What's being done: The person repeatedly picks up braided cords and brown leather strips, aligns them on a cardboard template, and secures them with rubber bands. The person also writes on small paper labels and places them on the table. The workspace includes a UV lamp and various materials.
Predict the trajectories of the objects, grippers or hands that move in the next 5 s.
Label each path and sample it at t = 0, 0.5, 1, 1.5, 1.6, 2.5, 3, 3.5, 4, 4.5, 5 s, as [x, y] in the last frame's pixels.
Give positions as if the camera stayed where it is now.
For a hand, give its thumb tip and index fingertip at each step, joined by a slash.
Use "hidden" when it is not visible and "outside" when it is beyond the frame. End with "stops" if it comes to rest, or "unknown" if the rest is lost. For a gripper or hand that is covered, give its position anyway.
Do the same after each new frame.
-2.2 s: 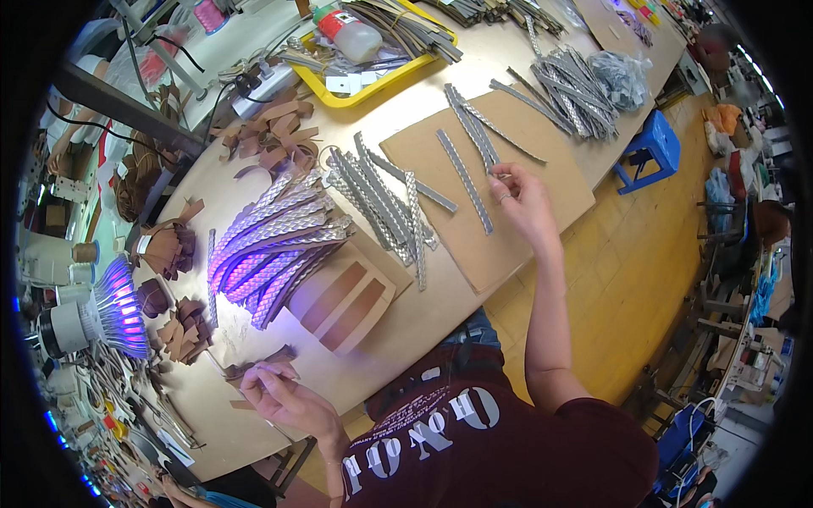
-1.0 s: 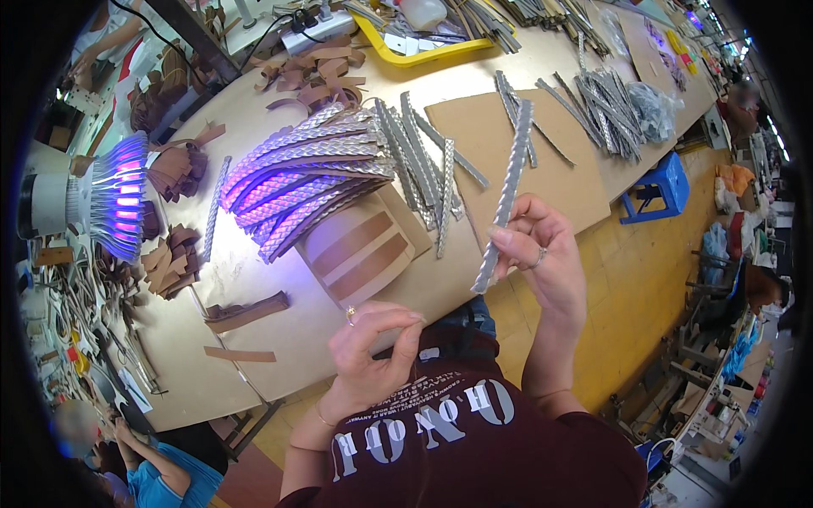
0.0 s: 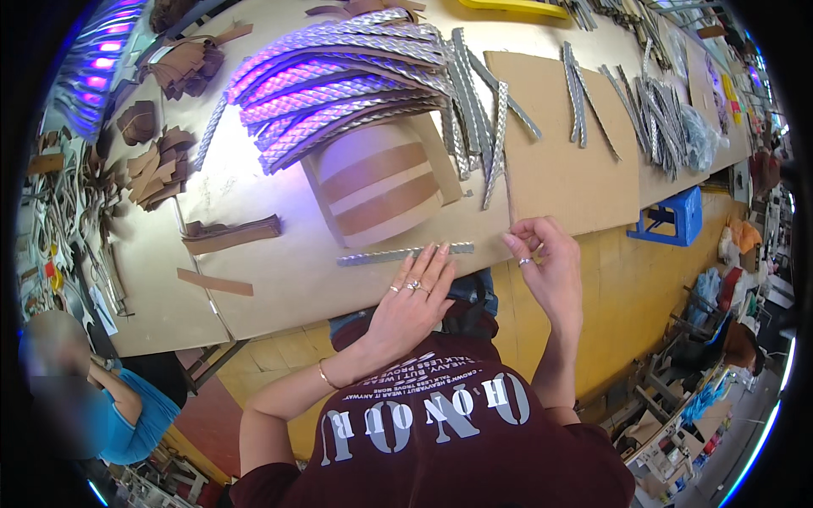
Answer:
silver braided strip: [405, 254] [406, 254] [412, 254] [411, 256] [410, 257] [409, 258] [406, 257] [401, 255] [442, 246] stops
left hand: [448, 304]/[452, 264] [444, 293]/[458, 256] [449, 292]/[464, 256] [447, 293]/[461, 256] [447, 294]/[460, 257] [445, 296]/[461, 260] [446, 293]/[458, 263] [440, 296]/[450, 260] [440, 290]/[437, 251] [450, 299]/[438, 249] [450, 279]/[446, 244]
right hand: [505, 240]/[514, 230] [479, 250]/[484, 246] [480, 246]/[487, 243] [495, 249]/[500, 245] [487, 250]/[492, 246] [478, 258]/[480, 251] [456, 256]/[463, 249] [464, 246]/[473, 233] [441, 261]/[447, 245] [470, 240]/[480, 229] [466, 236]/[474, 224]

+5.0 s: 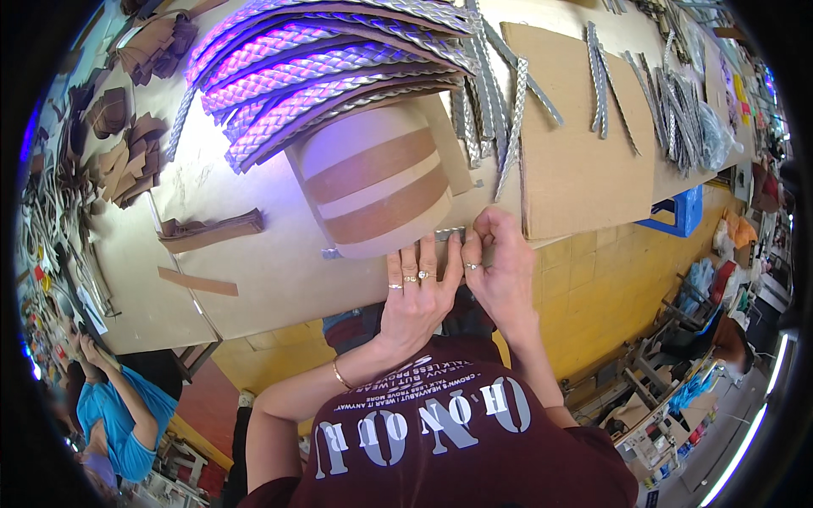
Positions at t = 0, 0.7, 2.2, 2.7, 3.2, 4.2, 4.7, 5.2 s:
silver braided strip: [443, 234] [447, 233] [411, 228] [392, 231] [307, 182] [207, 199] [248, 67] [406, 209]
left hand: [451, 271]/[448, 235] [453, 266]/[451, 234] [394, 287]/[362, 242] [334, 287]/[326, 278] [238, 251]/[192, 158] [235, 288]/[214, 217] [355, 274]/[302, 171] [371, 266]/[342, 229]
right hand: [472, 229]/[481, 217] [476, 237]/[498, 203] [503, 240]/[476, 215] [434, 240]/[441, 219] [436, 209]/[423, 205] [196, 139]/[238, 11] [272, 125]/[265, 85] [426, 203]/[446, 196]

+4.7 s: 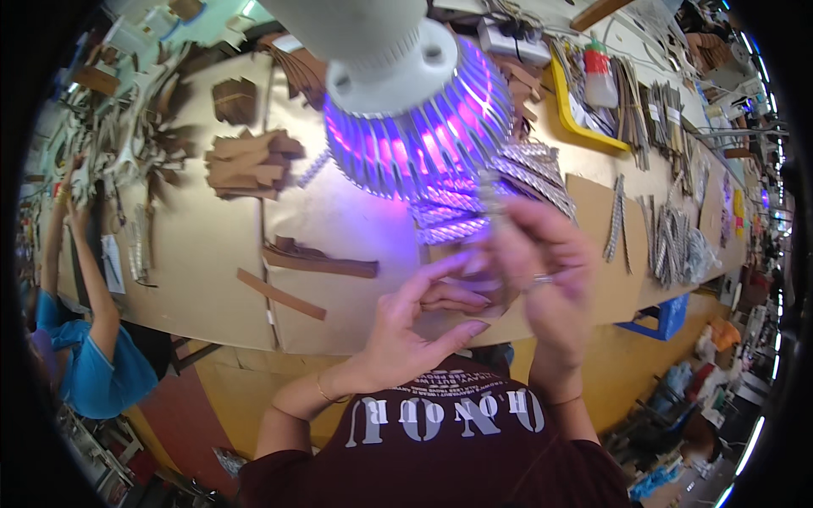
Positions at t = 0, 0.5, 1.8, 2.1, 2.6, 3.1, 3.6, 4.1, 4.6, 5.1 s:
silver braided strip: [490, 203] [509, 293] [490, 273] [487, 269] [488, 269] [502, 269] [497, 270] stops
left hand: [475, 323]/[465, 257] [451, 322]/[444, 293] [474, 318]/[463, 281] [473, 316]/[462, 277] [472, 316]/[456, 277] [475, 316]/[464, 279] [474, 319]/[463, 280] [468, 318]/[451, 281] [485, 321]/[472, 271] [490, 323]/[481, 275]
right hand: [504, 245]/[495, 218] [524, 293]/[532, 291] [482, 271]/[508, 252] [480, 265]/[503, 245] [475, 264]/[499, 241] [513, 267]/[539, 260] [509, 269]/[533, 264] [499, 266]/[529, 267] [497, 258]/[511, 264] [526, 260]/[530, 276]

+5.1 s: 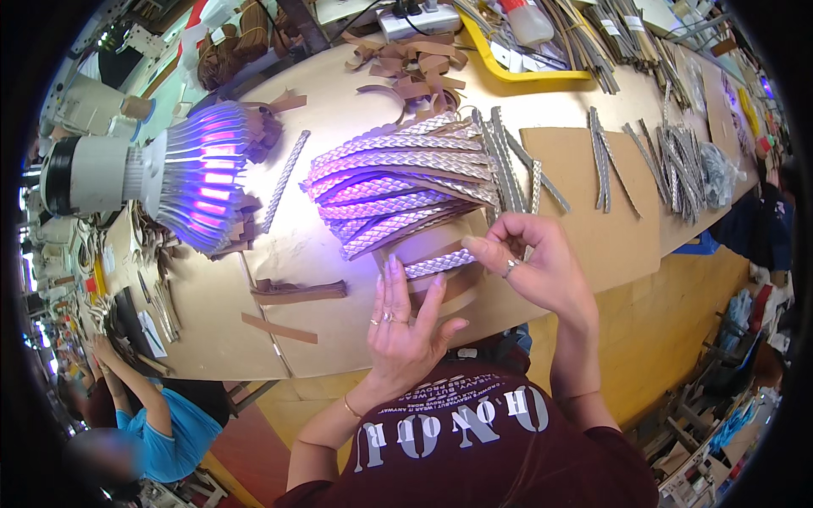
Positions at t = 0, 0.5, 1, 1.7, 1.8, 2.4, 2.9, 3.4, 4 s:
silver braided strip: [441, 263] [442, 263] [439, 258] [433, 263] [432, 262] [445, 251] [429, 202] hidden hidden
brown leather strip: [438, 250] [438, 250] [436, 257] [432, 265] [431, 265] [446, 256] hidden hidden hidden
left hand: [464, 319]/[434, 272] [463, 312]/[428, 269] [462, 313]/[426, 272] [466, 316]/[426, 275] [467, 317]/[427, 273] [471, 311]/[432, 268] [456, 261]/[375, 194] [453, 221]/[394, 128] [395, 270]/[327, 218]
right hand: [466, 246]/[489, 259] [484, 259]/[492, 261] [481, 237]/[483, 240] [467, 242]/[477, 245] [468, 240]/[485, 242] [487, 232]/[478, 239] [481, 197]/[475, 205] [524, 194]/[534, 190] [551, 213]/[560, 211]

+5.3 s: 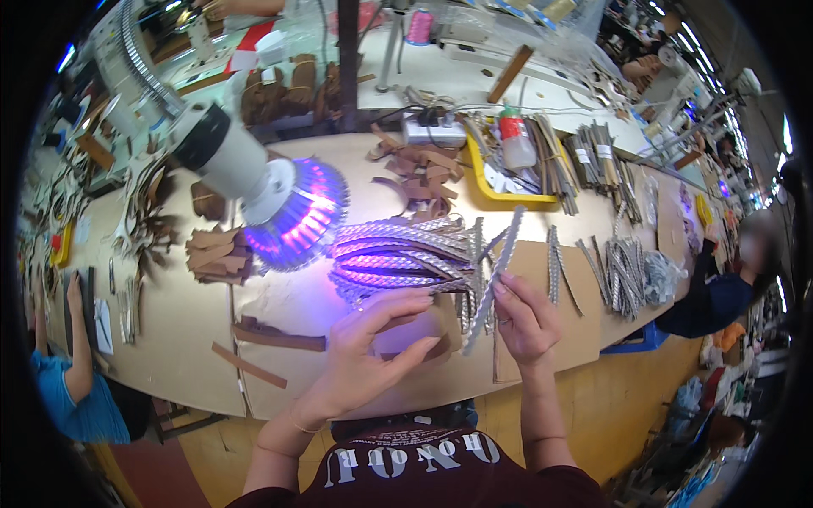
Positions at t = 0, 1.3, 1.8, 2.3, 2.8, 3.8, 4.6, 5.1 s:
brown leather strip: [429, 351] [429, 351] [429, 351] [429, 351] [429, 351] [426, 327] [406, 343] [404, 345]
silver braided strip: [494, 279] [530, 283] stops
silver braided strip: hidden [485, 360] [433, 327] [317, 278] [406, 322] [452, 310] [412, 334] [408, 334]
left hand: [421, 343]/[422, 299] [426, 386]/[435, 374] [362, 331]/[381, 332] [254, 317]/[272, 308] [372, 373]/[371, 353] [400, 329]/[391, 320] [388, 341]/[386, 320] [389, 344]/[388, 321]
right hand: [496, 291]/[496, 282] [509, 357]/[530, 332] [483, 324]/[492, 299] [355, 257]/[348, 239] [456, 241]/[425, 216] [449, 330]/[455, 294] [420, 334]/[417, 325] [418, 336]/[413, 327]

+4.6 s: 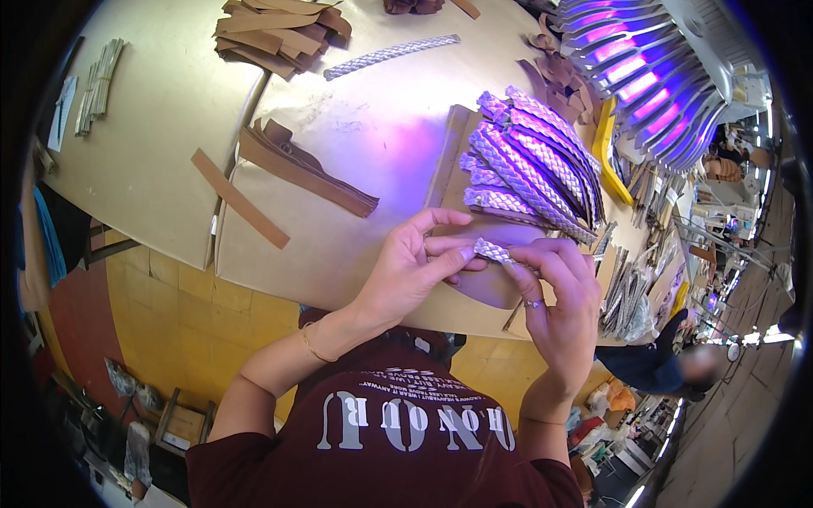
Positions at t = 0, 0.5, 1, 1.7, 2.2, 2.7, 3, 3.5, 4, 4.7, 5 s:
brown leather strip: [475, 258] [475, 259] [474, 258] [481, 256] [513, 252] [504, 248] [498, 246] [484, 243] [492, 242] [503, 240] [498, 240]
silver braided strip: [506, 258] [499, 255] [497, 254] [499, 253] [532, 265] [516, 260] [504, 256] [494, 253] [496, 246] [492, 247] [484, 249]
left hand: [469, 249]/[468, 220] [468, 253]/[470, 222] [464, 253]/[466, 220] [461, 256]/[455, 228] [476, 296]/[486, 258] [469, 294]/[476, 256] [460, 290]/[468, 254] [448, 286]/[453, 244] [478, 308]/[497, 251] [481, 308]/[487, 250] [476, 309]/[479, 253]
right hand: [520, 265]/[524, 254] [515, 265]/[516, 251] [514, 265]/[514, 251] [511, 263]/[511, 252] [542, 269]/[565, 267] [537, 262]/[549, 265] [523, 259]/[529, 261] [516, 252]/[508, 265] [526, 250]/[518, 260] [522, 242]/[501, 259] [510, 242]/[494, 263]

